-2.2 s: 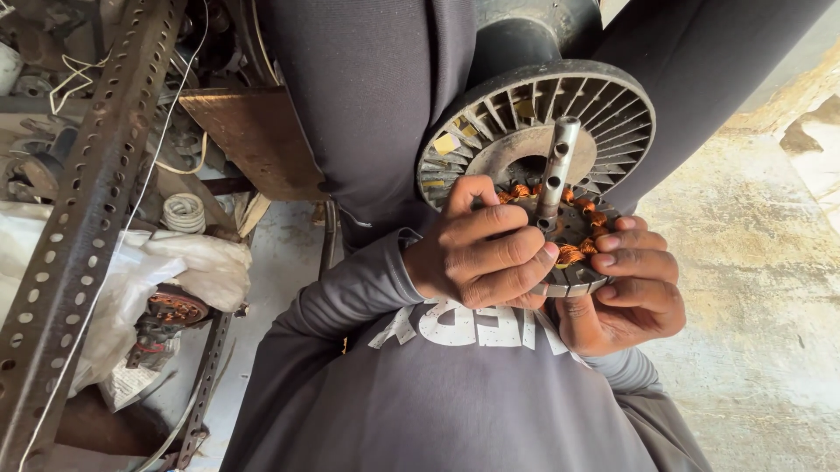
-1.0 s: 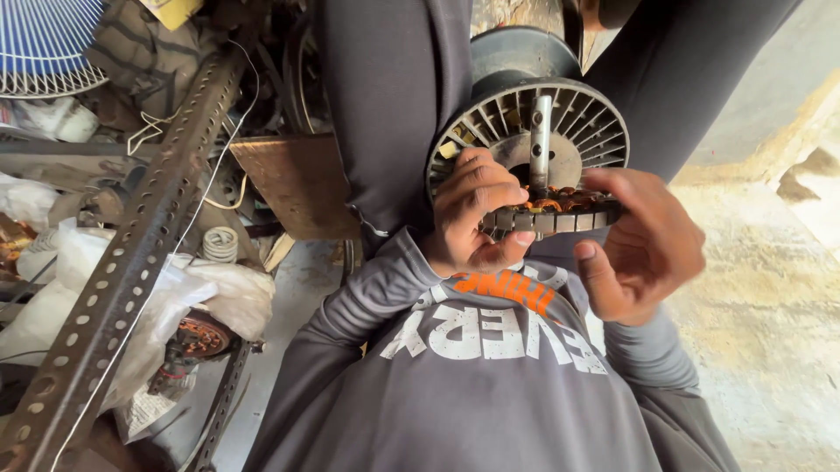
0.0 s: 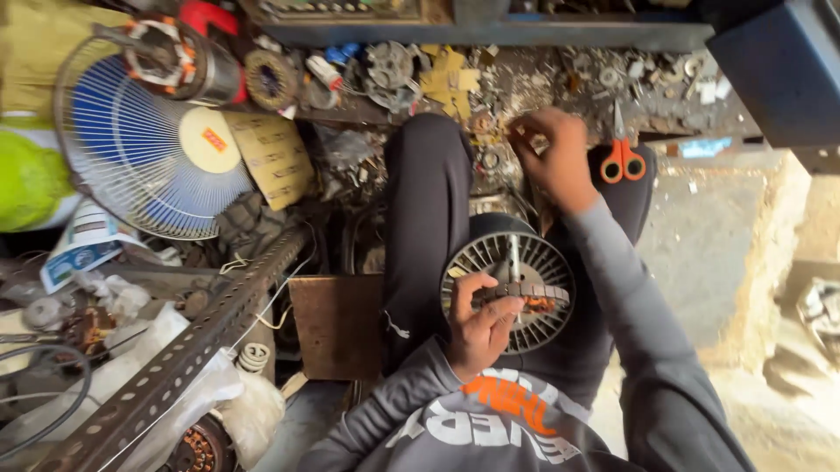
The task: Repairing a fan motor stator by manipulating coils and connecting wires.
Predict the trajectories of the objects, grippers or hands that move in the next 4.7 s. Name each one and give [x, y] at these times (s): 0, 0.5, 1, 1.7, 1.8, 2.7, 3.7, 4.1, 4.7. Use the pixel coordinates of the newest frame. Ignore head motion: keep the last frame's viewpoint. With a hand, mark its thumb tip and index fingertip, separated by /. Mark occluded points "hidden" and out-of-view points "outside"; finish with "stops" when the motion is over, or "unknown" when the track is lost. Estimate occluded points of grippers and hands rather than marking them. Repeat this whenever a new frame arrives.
fan motor stator with copper coils and shaft: [521, 295] [510, 288] [504, 287] [500, 338] stops
orange-handled scissors: [621, 149] [621, 149] [621, 149] [613, 156] [615, 141] [553, 383] [532, 391] [555, 389] [539, 383]
small piece of insulation paper: hidden hidden [561, 202] [486, 346] [478, 357] [499, 369] [511, 358] [486, 375] [502, 378]
left hand: [516, 306]/[518, 301] [509, 304]/[511, 297] [489, 321]/[482, 310] [498, 361]/[495, 363] [494, 367]/[489, 365] [488, 374]/[491, 363] [509, 384]/[510, 377] [505, 382]/[511, 372] [510, 383]/[502, 338]
right hand: [512, 140]/[514, 132] [465, 132]/[463, 118] [570, 200]/[570, 211] [612, 184]/[617, 172] [608, 157]/[625, 139] [549, 409]/[545, 370] [527, 426]/[519, 380] [537, 410]/[533, 374] [544, 415]/[538, 371]

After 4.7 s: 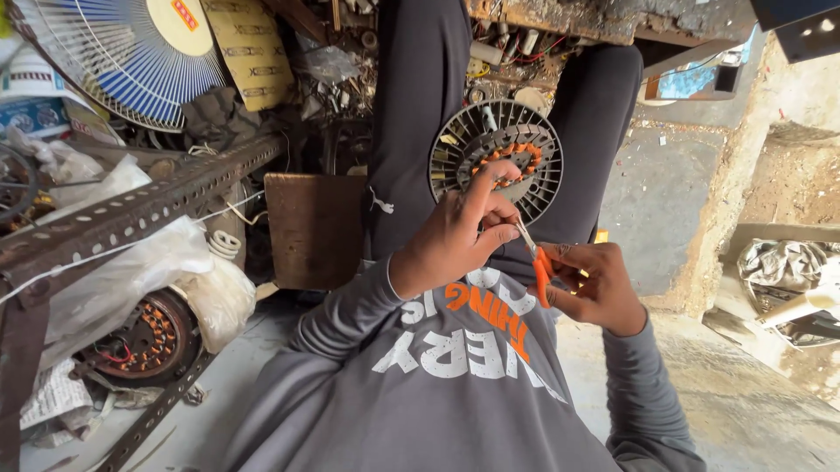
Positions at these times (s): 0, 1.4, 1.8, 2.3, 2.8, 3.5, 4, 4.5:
orange-handled scissors: [537, 258] [559, 189] stops
small piece of insulation paper: [511, 218] [517, 192] [516, 220] [519, 231] [520, 239] [528, 258] [525, 250] [511, 238]
left hand: [517, 227]/[516, 170] [505, 212]/[504, 199] [516, 227]/[509, 199] [520, 232]/[515, 231] [521, 240]/[517, 242] [533, 258]/[525, 253] [525, 251]/[519, 249] [512, 250]/[504, 243]
right hand: [540, 289]/[537, 247] [554, 198]/[559, 174] [541, 213]/[543, 203] [527, 233]/[526, 234] [532, 244]/[526, 236] [535, 261]/[534, 254] [522, 253]/[526, 245] [529, 255]/[517, 245]

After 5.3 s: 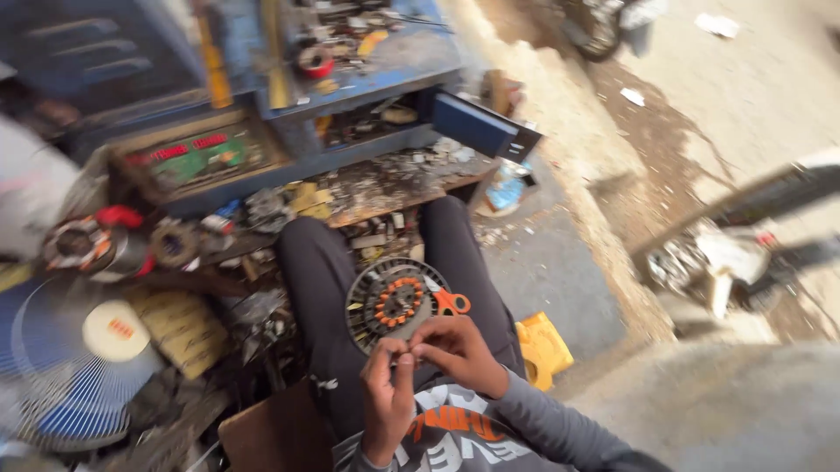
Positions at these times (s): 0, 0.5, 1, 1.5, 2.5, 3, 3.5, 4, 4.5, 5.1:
fan motor stator with copper coils and shaft: [398, 299] [398, 299] [398, 299] [398, 299] [398, 299] [398, 299] [398, 299] [398, 299] [398, 299] [387, 285]
small piece of insulation paper: [408, 347] [423, 359] [422, 347] [422, 348] [417, 341] [414, 336] [403, 325] [400, 323] [402, 315] [396, 273]
left hand: [411, 352]/[413, 355] [413, 344]/[413, 351] [414, 342]/[411, 343] [418, 347]/[413, 343] [410, 340]/[407, 340] [411, 341]/[405, 334] [397, 332]/[388, 323] [397, 330]/[389, 322] [399, 321]/[392, 312] [384, 295]/[384, 285]
right hand: [417, 347]/[414, 347] [427, 350]/[425, 352] [431, 347]/[429, 340] [428, 347]/[430, 341] [423, 343]/[425, 324] [418, 339]/[422, 322] [413, 328]/[411, 316] [406, 328]/[406, 317] [402, 319]/[403, 310] [396, 271]/[399, 268]

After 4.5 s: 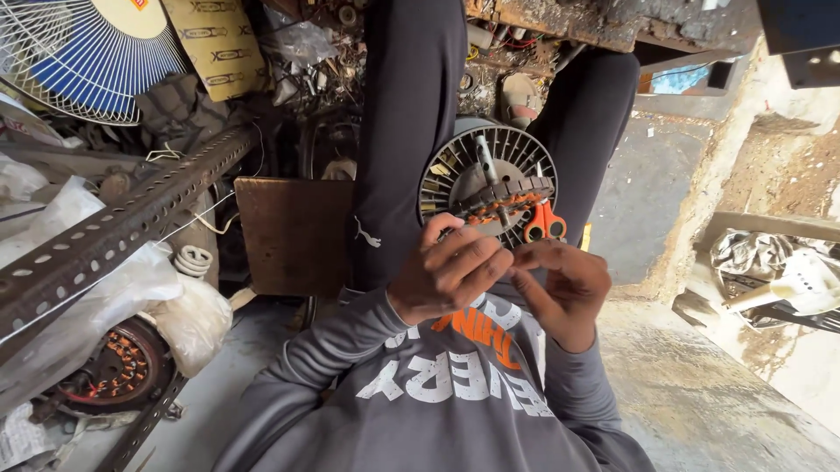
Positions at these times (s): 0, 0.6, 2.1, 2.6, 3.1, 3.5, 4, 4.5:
fan motor stator with copper coils and shaft: [504, 201] [499, 185] [489, 182] [485, 182] [480, 184] [475, 173] [475, 179] [471, 181]
small piece of insulation paper: [512, 262] [529, 195] [506, 198] [499, 193] [495, 200] [491, 194] [491, 200] [488, 201]
left hand: [500, 260]/[503, 252] [492, 206]/[501, 197] [477, 213]/[498, 192] [478, 210]/[496, 191] [482, 216]/[493, 196] [484, 192]/[472, 127] [480, 192]/[471, 143] [480, 193]/[470, 146]
right hand: [510, 268]/[520, 262] [528, 190]/[537, 193] [516, 193]/[519, 190] [505, 192]/[505, 185] [504, 198]/[502, 189] [501, 188]/[498, 180] [500, 192]/[496, 187] [505, 195]/[492, 184]

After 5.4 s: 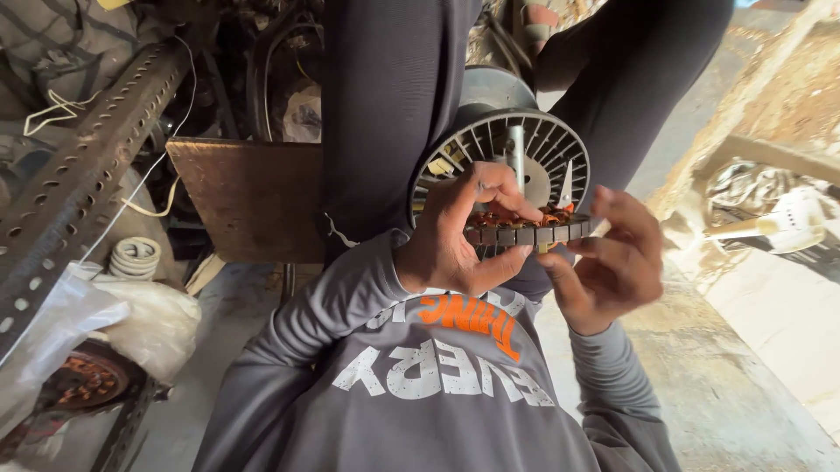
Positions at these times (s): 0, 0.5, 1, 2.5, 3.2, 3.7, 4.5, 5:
fan motor stator with copper coils and shaft: [525, 228] [537, 208] [526, 201] [535, 202] [543, 215] [543, 222] [532, 265] [550, 301]
thin metal hand tool: hidden hidden hidden hidden hidden hidden [591, 165] [589, 187]
left hand: [522, 239]/[508, 189] [549, 236]/[523, 175] [539, 224]/[514, 189] [542, 233]/[524, 190] [562, 264]/[530, 210] [553, 250]/[521, 203] [540, 280]/[523, 221] [546, 359]/[532, 255]
right hand: [539, 250]/[574, 240] [556, 237]/[583, 236] [547, 235]/[581, 241] [534, 236]/[562, 239] [589, 242]/[586, 223] outside [655, 160]/[636, 144] [629, 189]/[618, 169]

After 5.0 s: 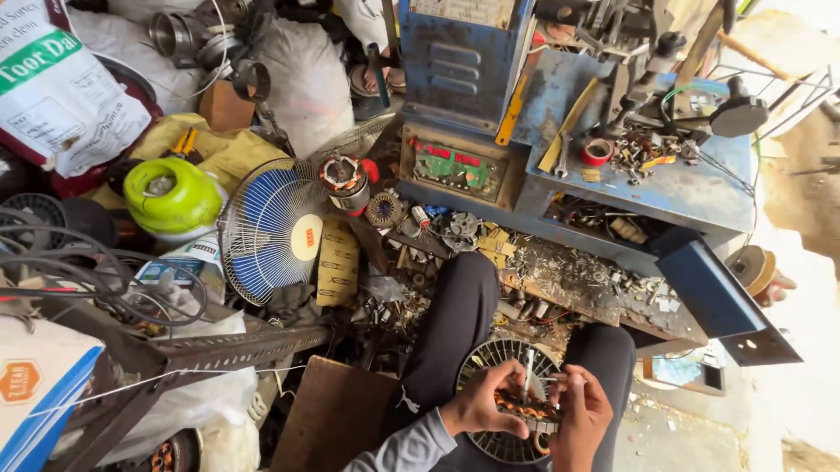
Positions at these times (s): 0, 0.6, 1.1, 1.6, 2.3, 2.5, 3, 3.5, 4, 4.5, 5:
fan motor stator with copper coils and shaft: [526, 405] [527, 409] [534, 409] [533, 392] [534, 383] [536, 386] [538, 388] [538, 387] [534, 385] [536, 389] [534, 380]
thin metal hand tool: [556, 378] [565, 374] [561, 393] [557, 415] [558, 407] [559, 411] [561, 408] [560, 408] [543, 392] [576, 403] [566, 400]
left hand: [523, 432]/[518, 389] [519, 430]/[516, 387] [522, 428]/[526, 387] [528, 435]/[527, 375] [542, 399]/[530, 372] [546, 404]/[528, 369] [546, 396]/[531, 368] [542, 377]/[531, 367] [542, 385]/[534, 368] [545, 390]/[532, 369] [538, 388]/[538, 367]
right hand: [578, 378]/[570, 368] [582, 374]/[576, 362] [591, 402]/[589, 388] [582, 424]/[581, 425] [569, 410]/[569, 409] [572, 410]/[573, 414] [570, 406]/[573, 405] [576, 407]/[579, 408] [545, 412]/[541, 397] [586, 399]/[593, 390] [584, 394]/[585, 388]

